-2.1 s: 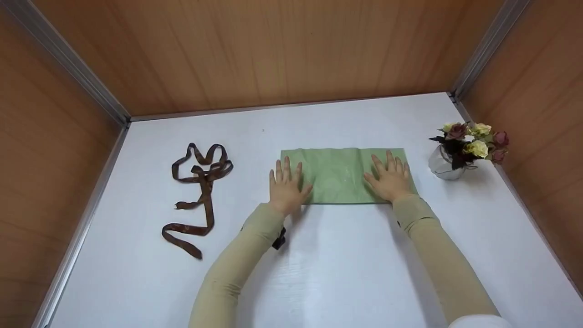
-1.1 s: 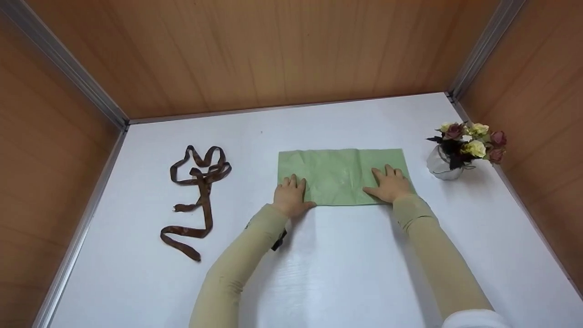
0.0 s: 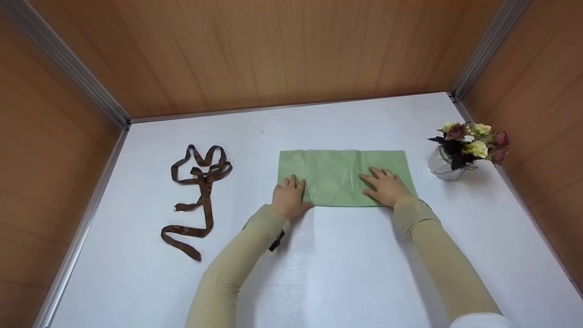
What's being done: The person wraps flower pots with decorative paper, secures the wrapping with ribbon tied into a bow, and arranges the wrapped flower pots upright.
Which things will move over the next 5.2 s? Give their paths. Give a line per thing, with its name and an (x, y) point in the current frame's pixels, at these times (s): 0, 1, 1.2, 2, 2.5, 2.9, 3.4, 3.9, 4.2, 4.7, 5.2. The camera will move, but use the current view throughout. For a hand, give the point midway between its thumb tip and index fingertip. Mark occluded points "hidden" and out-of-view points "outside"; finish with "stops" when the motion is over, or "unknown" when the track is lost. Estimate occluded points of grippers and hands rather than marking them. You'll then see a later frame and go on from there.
green and tan wrapping paper: (344, 179) (343, 182) (344, 184) (342, 182) (342, 186) (342, 187) (345, 191) (348, 193) (348, 193) (357, 195) (368, 196)
left hand: (304, 192) (296, 188) (294, 192) (306, 195) (312, 196) (313, 196) (315, 198) (316, 199) (315, 208) (327, 209) (338, 208)
right hand: (357, 183) (348, 191) (346, 193) (339, 193) (337, 197) (345, 194) (348, 195) stops

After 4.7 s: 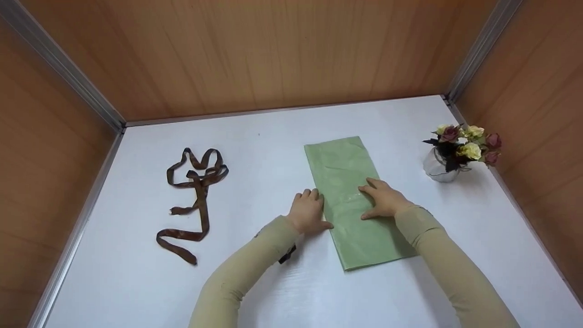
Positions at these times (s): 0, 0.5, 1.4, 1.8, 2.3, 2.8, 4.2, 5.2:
green and tan wrapping paper: (353, 198) (364, 198) (376, 199) (378, 201) stops
left hand: (324, 212) (334, 211) (346, 211) stops

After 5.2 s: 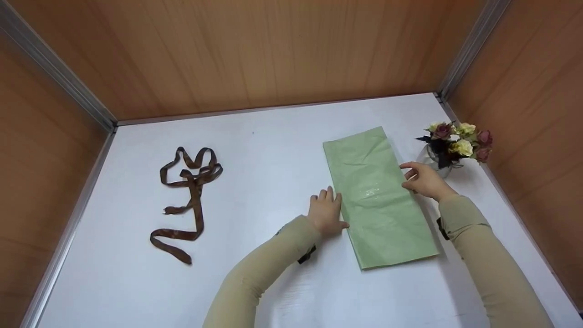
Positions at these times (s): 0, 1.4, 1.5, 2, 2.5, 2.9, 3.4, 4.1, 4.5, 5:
green and tan wrapping paper: (375, 196) (375, 195) (371, 196) (365, 200) (356, 201) (342, 202) (339, 203) stops
right hand: (397, 176) (381, 166) (377, 166) (349, 172) (350, 185) (378, 204) stops

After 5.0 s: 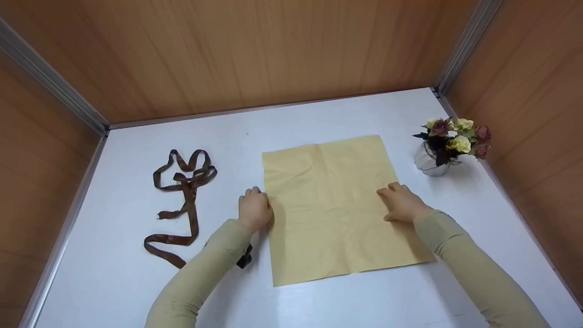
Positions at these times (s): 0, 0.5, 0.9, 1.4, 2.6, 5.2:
left hand: (261, 205) (286, 213) stops
right hand: (377, 205) (377, 205) (377, 205) (377, 205) (434, 168) unknown

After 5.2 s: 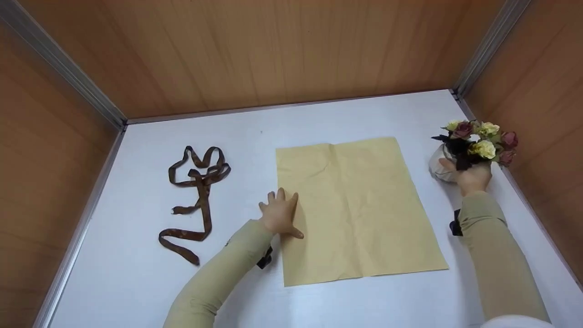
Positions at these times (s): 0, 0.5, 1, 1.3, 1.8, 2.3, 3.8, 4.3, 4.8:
white flower pot with roses: hidden (457, 145) (418, 146) (397, 155) (374, 166) (359, 174) (353, 177) stops

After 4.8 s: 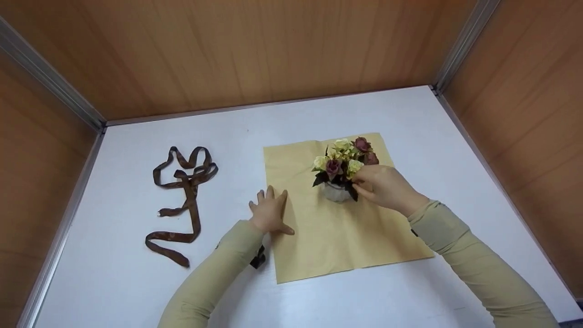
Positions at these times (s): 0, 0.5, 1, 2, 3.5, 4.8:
white flower pot with roses: (341, 172) (341, 172) (341, 172) (343, 167) (373, 172) (380, 176)
right hand: (351, 184) (328, 211) (315, 203) (322, 186) (362, 174) (370, 177)

